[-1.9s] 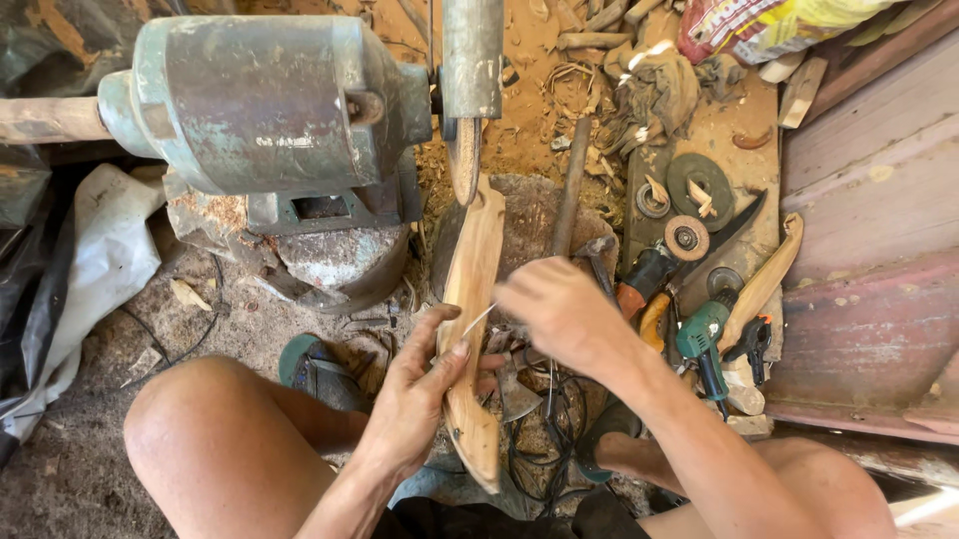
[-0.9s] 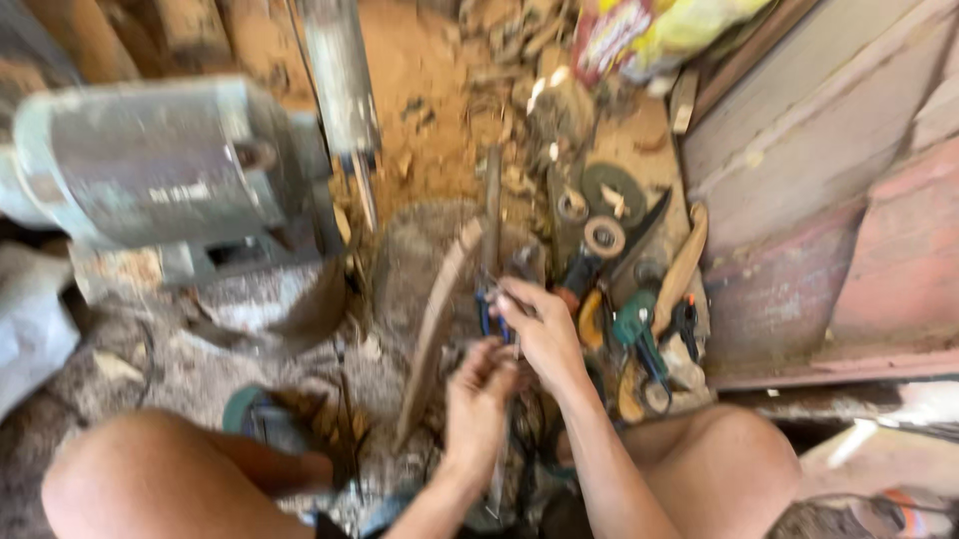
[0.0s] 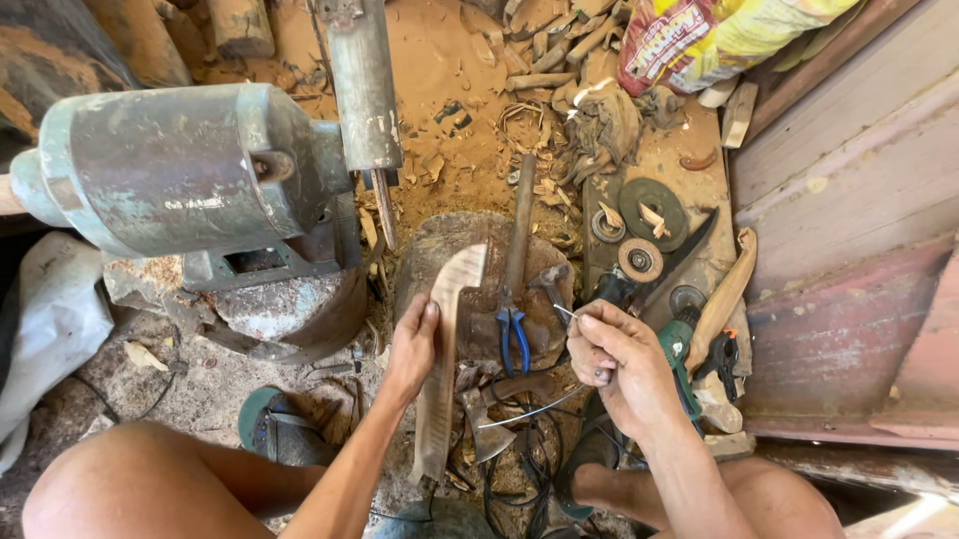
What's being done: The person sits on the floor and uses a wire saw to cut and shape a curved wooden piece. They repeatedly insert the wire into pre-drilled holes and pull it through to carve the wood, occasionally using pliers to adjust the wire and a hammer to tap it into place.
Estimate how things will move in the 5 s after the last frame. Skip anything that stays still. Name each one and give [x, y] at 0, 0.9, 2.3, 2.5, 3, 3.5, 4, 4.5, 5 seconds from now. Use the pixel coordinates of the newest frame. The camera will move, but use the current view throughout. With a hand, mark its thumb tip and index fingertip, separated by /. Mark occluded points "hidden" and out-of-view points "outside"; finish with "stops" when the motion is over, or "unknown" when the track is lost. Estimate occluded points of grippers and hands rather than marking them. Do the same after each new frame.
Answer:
curved wooden piece: [441, 359] [484, 425] [512, 430] [512, 427] [507, 433] [507, 437] [507, 430] [530, 432] [530, 429]
thin metal wire: [551, 404] [539, 352] [554, 361] [556, 472] [560, 374] [631, 311] [543, 371] [566, 381] [569, 380]
left hand: [436, 305]/[437, 286] [476, 344]/[517, 420] [506, 377]/[539, 337] [512, 381]/[541, 343] [524, 413]/[526, 351] [523, 415]/[532, 361] [523, 418]/[528, 366] [539, 428]/[544, 383] [538, 432]/[548, 390]
right hand: [587, 321]/[580, 334] [549, 370]/[552, 363] [569, 381]/[569, 382] [562, 379]/[569, 401] [578, 395]/[591, 393] [560, 387]/[587, 412] [554, 395]/[584, 418] [586, 379]/[621, 429] [582, 387]/[594, 420]

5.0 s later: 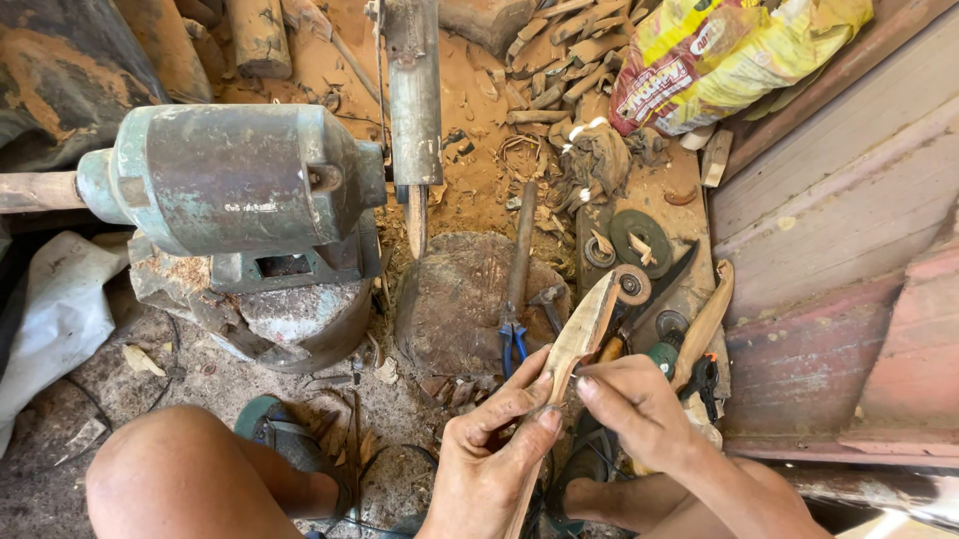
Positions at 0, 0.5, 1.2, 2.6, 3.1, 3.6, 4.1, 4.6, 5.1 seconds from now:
curved wooden piece: [542, 419] [520, 362] [457, 335] [470, 363] [472, 363] [473, 359] [473, 360] [475, 349] [454, 341]
thin metal wire: [575, 377] [540, 312] [483, 203] [483, 318] [482, 321] [484, 321] [483, 325] [488, 316] [455, 345]
blue-handled pliers: [512, 343] hidden hidden [514, 441] [508, 449] [510, 443] [505, 437] [506, 438] [522, 376]
left hand: [550, 422]/[559, 385] [538, 341]/[527, 295] [438, 290]/[485, 311] [452, 361]/[472, 356] [451, 359]/[470, 352] [452, 359]/[470, 352] [451, 359]/[470, 351] [494, 398]/[496, 400] [451, 378]/[457, 382]
right hand: [588, 383]/[597, 415] [581, 313]/[594, 354] [499, 350]/[492, 330] [510, 473]/[518, 451] [505, 479]/[515, 462] [501, 471]/[513, 445] [520, 476]/[522, 441] [506, 465]/[519, 444] [507, 397]/[514, 404]

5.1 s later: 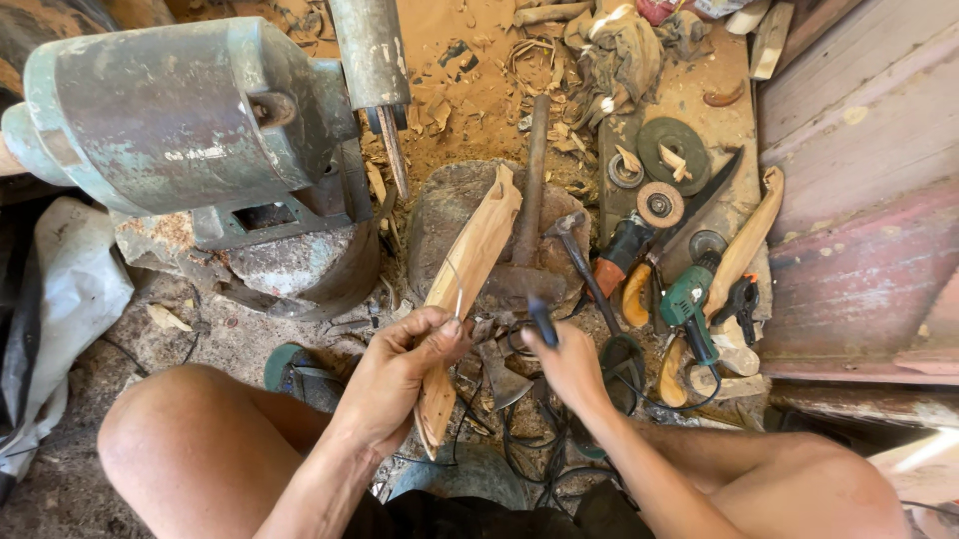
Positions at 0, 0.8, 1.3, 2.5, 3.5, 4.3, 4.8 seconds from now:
curved wooden piece: [457, 292] [459, 309] [502, 252] [441, 331] [523, 360] [537, 278] [533, 289]
thin metal wire: [458, 296] [520, 295] [560, 294] [522, 290] [536, 257] [607, 281] [533, 325]
blue-handled pliers: [541, 322] [536, 279] stops
left hand: [455, 332]/[464, 335] [462, 345]/[470, 333] [468, 369]/[465, 311] [415, 259]/[476, 267] [501, 362]/[537, 326] [520, 372]/[507, 289] [482, 324]/[523, 297]
right hand: [526, 345]/[534, 351] [493, 330]/[473, 319] [604, 217]/[588, 207] [541, 299]/[527, 309] [576, 269]/[572, 265] [616, 300]/[605, 295] [544, 340]/[542, 333]

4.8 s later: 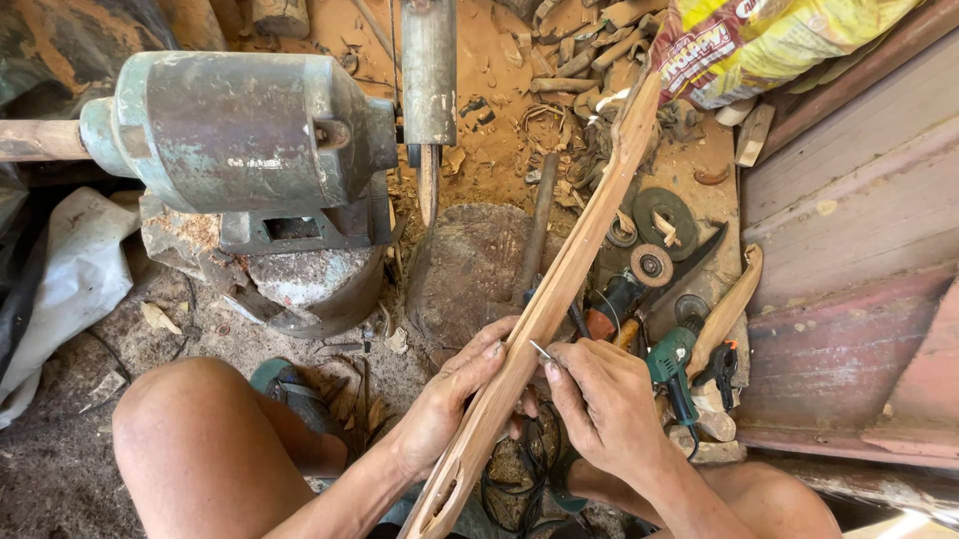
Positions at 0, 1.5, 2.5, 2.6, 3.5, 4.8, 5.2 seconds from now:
curved wooden piece: [542, 317] [538, 302] [550, 285] [551, 289] [563, 303] [411, 296] [370, 317]
thin metal wire: [541, 350] [535, 343] [541, 348] [605, 284] [603, 295] hidden [453, 252]
left hand: [494, 344]/[530, 325] [498, 352]/[522, 322] [509, 361]/[525, 327] [513, 366]/[534, 334] [516, 384]/[535, 361] [509, 364]/[503, 320] [390, 291]/[415, 293]
right hand: [549, 365]/[549, 358] [557, 349]/[539, 364] [552, 358]/[555, 382] [553, 361]/[562, 383] [546, 374]/[556, 390] [522, 401]/[530, 388] [583, 283]/[606, 273]

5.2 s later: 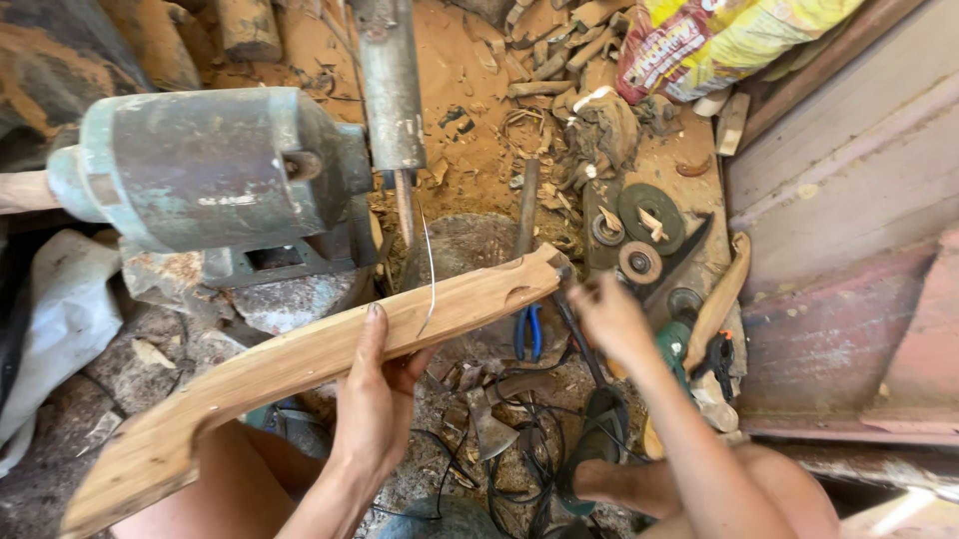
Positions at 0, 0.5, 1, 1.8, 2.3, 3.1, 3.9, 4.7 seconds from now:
curved wooden piece: [352, 344] [340, 352] [372, 353] [371, 370] [369, 370] [309, 380] [133, 292] [279, 234]
thin metal wire: [432, 273] [422, 283] [464, 270] [457, 285] [441, 293] [421, 277] hidden hidden
blue-handled pliers: [527, 326] [521, 332] [474, 378] [481, 382] [471, 383] [545, 362] [532, 343] [532, 343]
left hand: [370, 317]/[397, 315] [355, 321]/[395, 306] [399, 325]/[424, 315] [421, 343]/[433, 342] [429, 348]/[436, 361] [383, 372]/[370, 371] [216, 367]/[231, 338] [279, 346]/[307, 308]
right hand: [567, 290]/[590, 278] [528, 351]/[541, 350] [514, 400]/[527, 370] [504, 408]/[506, 385] [503, 408]/[497, 384] [540, 380]/[557, 384] [401, 276]/[397, 271] [401, 236]/[400, 242]

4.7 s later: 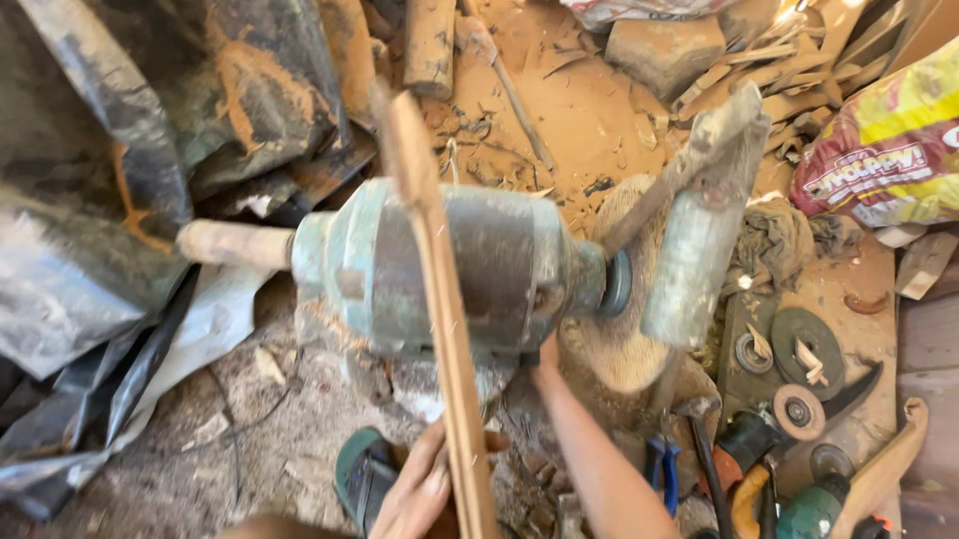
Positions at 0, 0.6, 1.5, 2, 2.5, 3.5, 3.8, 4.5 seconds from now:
curved wooden piece: [450, 329] [757, 456] [750, 519] [756, 496] [711, 524] [706, 532] [706, 532] outside
thin metal wire: hidden [700, 526] outside outside outside outside outside outside
left hand: [443, 468]/[459, 411] [670, 506]/[720, 481] [728, 510]/[746, 491] outside/[726, 478] [699, 512]/[701, 490] outside/[684, 487] outside/[695, 501] outside/[710, 496]
right hand: [524, 315]/[518, 319] outside outside outside outside outside outside outside

